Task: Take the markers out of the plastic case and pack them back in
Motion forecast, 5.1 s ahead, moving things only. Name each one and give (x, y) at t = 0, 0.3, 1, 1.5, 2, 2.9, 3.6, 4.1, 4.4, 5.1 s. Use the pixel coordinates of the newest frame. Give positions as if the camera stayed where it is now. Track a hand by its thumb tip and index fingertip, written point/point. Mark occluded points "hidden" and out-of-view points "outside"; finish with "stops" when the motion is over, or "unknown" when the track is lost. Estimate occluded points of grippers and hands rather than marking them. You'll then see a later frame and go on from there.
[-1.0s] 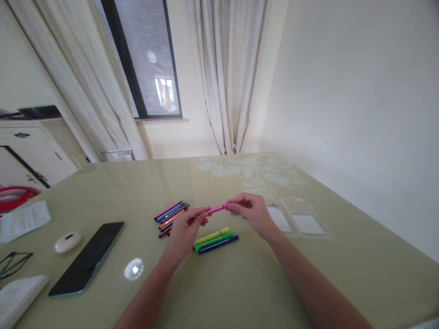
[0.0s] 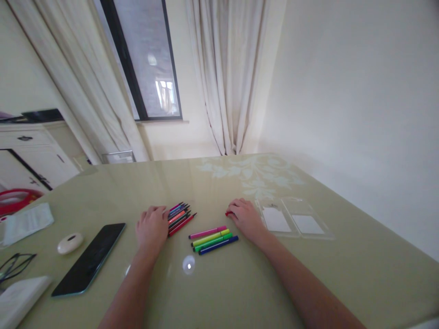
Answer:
magenta marker: (175, 207) (170, 209) (206, 209) (206, 214) (208, 216) (182, 207) (182, 218) stops
red marker: (182, 225) (182, 225) (182, 225) (182, 225) (182, 225) (182, 225) (187, 221) (199, 218) (202, 218) (211, 218)
red marker cap: (228, 213) (227, 206) (226, 203) (223, 209) (222, 211) (228, 203) (229, 204) (223, 210) (221, 210) (223, 214)
left hand: (169, 209)/(170, 210) (165, 210)/(165, 212) (201, 211)/(202, 210) (203, 214)/(207, 213) (208, 216)/(212, 216) (187, 208)/(190, 208) (189, 217)/(186, 220) (201, 218)/(200, 219) (206, 219)/(206, 220) (212, 219)/(212, 221)
right hand: (229, 212)/(227, 215) (226, 208)/(225, 209) (226, 205)/(222, 203) (225, 210)/(222, 208) (221, 212)/(220, 210) (229, 203)/(228, 203) (228, 205)/(228, 204) (222, 211)/(221, 209) (220, 212)/(219, 210) (219, 216)/(216, 217)

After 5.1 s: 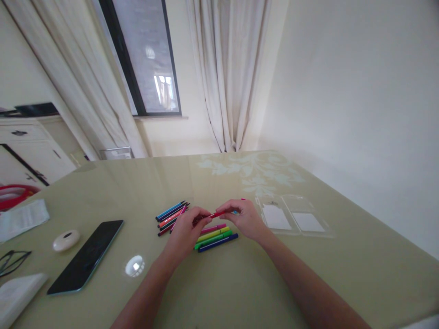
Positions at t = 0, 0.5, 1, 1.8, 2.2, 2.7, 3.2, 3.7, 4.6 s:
magenta marker: (180, 216) (180, 216) (183, 213) (205, 214) (206, 212) (208, 216) (207, 228) stops
red marker: (211, 216) (212, 228) (208, 231) stops
red marker cap: (222, 212) (221, 224) (220, 225) (220, 225) (220, 225) (220, 225) hidden hidden hidden
magenta marker cap: hidden (243, 201) (242, 196) (220, 210) (219, 207) (219, 212) (218, 222) stops
light blue marker cap: (237, 211) (237, 211) (237, 211) (237, 211) (237, 211) (237, 211) (235, 210) (232, 204) (226, 205)
left hand: (211, 217)/(211, 218) (211, 224)/(210, 228) (185, 213)/(183, 216) (205, 215)/(205, 216) (208, 213)/(209, 213) (208, 218)/(209, 220) (168, 211)/(170, 211) (164, 209)/(166, 211) (168, 209)/(168, 213)
right hand: (218, 213)/(215, 214) (248, 194)/(245, 197) (245, 198)/(242, 198) (222, 210)/(220, 209) (222, 207)/(221, 205) (230, 199)/(227, 199) (237, 211)/(234, 210) (234, 205)/(231, 205) (227, 208)/(224, 207)

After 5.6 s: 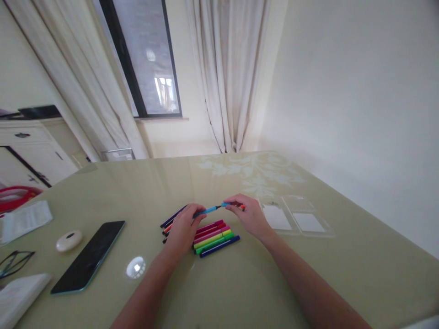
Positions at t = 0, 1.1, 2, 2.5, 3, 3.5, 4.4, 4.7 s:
light blue marker: (209, 210) (215, 222) stops
black marker: (177, 217) (177, 217) (179, 214) (203, 209) (206, 209) (211, 210) (211, 216) (209, 220)
light blue marker cap: (224, 205) (224, 217) stops
black marker cap: hidden (244, 203) (244, 203) (240, 202) (226, 202) (223, 206) (221, 211) (219, 216)
left hand: (204, 213)/(205, 213) (209, 219)/(211, 222) (176, 213)/(177, 215) (201, 211)/(202, 211) (202, 212)/(205, 210) (206, 212)/(209, 210) (205, 215)/(208, 216) (202, 215)/(204, 219)
right hand: (225, 205)/(223, 203) (248, 195)/(245, 198) (248, 201)/(246, 206) (244, 201)/(245, 205) (229, 203)/(228, 204) (226, 205)/(225, 206) (238, 194)/(235, 197) (243, 204)/(241, 207)

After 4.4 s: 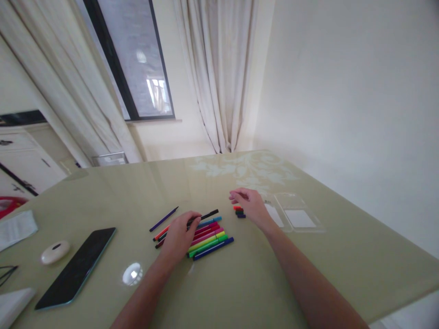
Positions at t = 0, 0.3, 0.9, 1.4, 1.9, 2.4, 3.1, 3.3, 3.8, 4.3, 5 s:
orange marker: (161, 234) (161, 234) (172, 222) (196, 216) (203, 218) (201, 221) (202, 226) stops
brown marker: (160, 244) (160, 244) (160, 244) (160, 244) (160, 244) (160, 244) (160, 244) (160, 244) (171, 232) (183, 216) (201, 219)
purple marker: (164, 219) (164, 219) (164, 219) (164, 219) (164, 219) (164, 219) (167, 215) (167, 215) (156, 225) stops
orange marker cap: (237, 207) (236, 207) (233, 201) (220, 205) (218, 212) (214, 216) (214, 221) (214, 221) (214, 221) (214, 221) hidden
brown marker cap: (239, 211) (239, 211) (239, 211) (239, 211) (239, 211) (239, 211) (238, 209) (238, 209) (238, 201) (220, 202) (214, 215)
left hand: (199, 217)/(202, 217) (196, 217)/(199, 221) (169, 220)/(170, 223) (198, 216)/(199, 217) (203, 218)/(207, 218) (201, 222)/(202, 223) (163, 217)/(164, 218) (165, 215)/(165, 216) (176, 223)/(173, 226) (190, 211)/(189, 213) (203, 219)/(205, 221)
right hand: (231, 194)/(229, 197) (237, 204)/(236, 207) (231, 201)/(230, 203) (217, 207)/(215, 207) (215, 212)/(216, 212) (227, 197)/(225, 197) (239, 209)/(238, 210) (238, 209)/(237, 210) (239, 201)/(238, 203) (221, 203)/(218, 204) (213, 214)/(209, 215)

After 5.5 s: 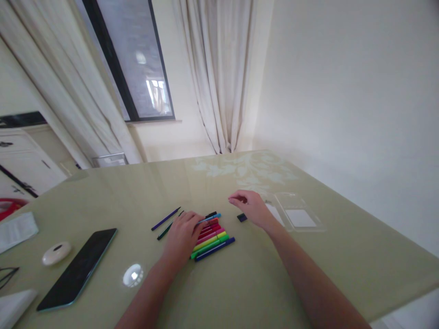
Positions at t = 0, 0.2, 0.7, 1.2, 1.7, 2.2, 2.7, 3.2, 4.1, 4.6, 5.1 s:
dark green marker: (167, 229) (174, 224) (186, 214) (200, 217) (204, 218) (204, 217) (197, 221) (197, 221) hidden hidden hidden
purple marker: (166, 219) (166, 219) (166, 219) (166, 219) (166, 219) (166, 219) (168, 217) (195, 212) (205, 215) stops
dark green marker cap: (241, 217) (241, 217) (233, 205) (220, 208) (214, 215) (215, 212) (206, 212) hidden hidden hidden hidden
purple marker cap: (243, 219) (243, 219) (243, 219) hidden hidden hidden (242, 219) (224, 205) (221, 209) stops
left hand: (204, 219)/(205, 221) (187, 215)/(188, 217) (186, 216)/(186, 216) (203, 218)/(205, 217) (206, 220)/(209, 220) (205, 218)/(207, 218) (168, 215)/(166, 212) (196, 214)/(199, 211) (203, 217)/(206, 215) stops
right hand: (230, 202)/(227, 204) (240, 211)/(237, 211) (234, 206)/(232, 208) (220, 209)/(218, 209) (217, 213)/(215, 215) (221, 207)/(217, 207) (245, 221)/(241, 219) (223, 207)/(221, 206) (219, 211)/(215, 210) stops

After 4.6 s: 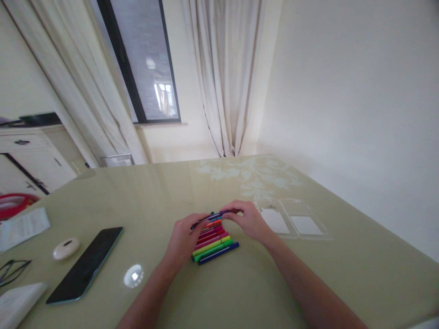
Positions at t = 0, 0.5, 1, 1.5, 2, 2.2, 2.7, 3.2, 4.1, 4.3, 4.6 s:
pink marker: (211, 240) (211, 240) (211, 240) (211, 240) (211, 240) (211, 240) (220, 237) (215, 241) hidden hidden hidden
red marker: (211, 236) (211, 236) (211, 236) (211, 236) (211, 236) (211, 236) (220, 232) (216, 236) hidden hidden hidden
yellow marker: (211, 245) (211, 245) (211, 245) (211, 245) (211, 245) (211, 245) (220, 242) (214, 246) hidden hidden hidden
navy blue marker: (219, 253) (219, 253) (219, 253) (219, 253) (219, 253) (219, 253) (223, 252) (216, 257) (219, 242) (219, 239) (220, 235)
left hand: (207, 220)/(211, 217) (207, 221)/(212, 218) (202, 217)/(206, 214) (204, 226)/(205, 221) (203, 222)/(206, 215) (206, 225)/(208, 215) (230, 253)/(218, 215) (211, 223)/(198, 209) (224, 225)/(214, 209) (224, 223)/(212, 207) (214, 219)/(204, 205)
right hand: (223, 214)/(220, 213) (222, 216)/(219, 214) (224, 211)/(218, 209) (221, 218)/(214, 219) (222, 218)/(215, 218) (220, 219)/(215, 221) (220, 211)/(215, 206) (214, 212)/(213, 204) (226, 201)/(218, 203) (229, 201)/(220, 200) (239, 202)/(235, 192)

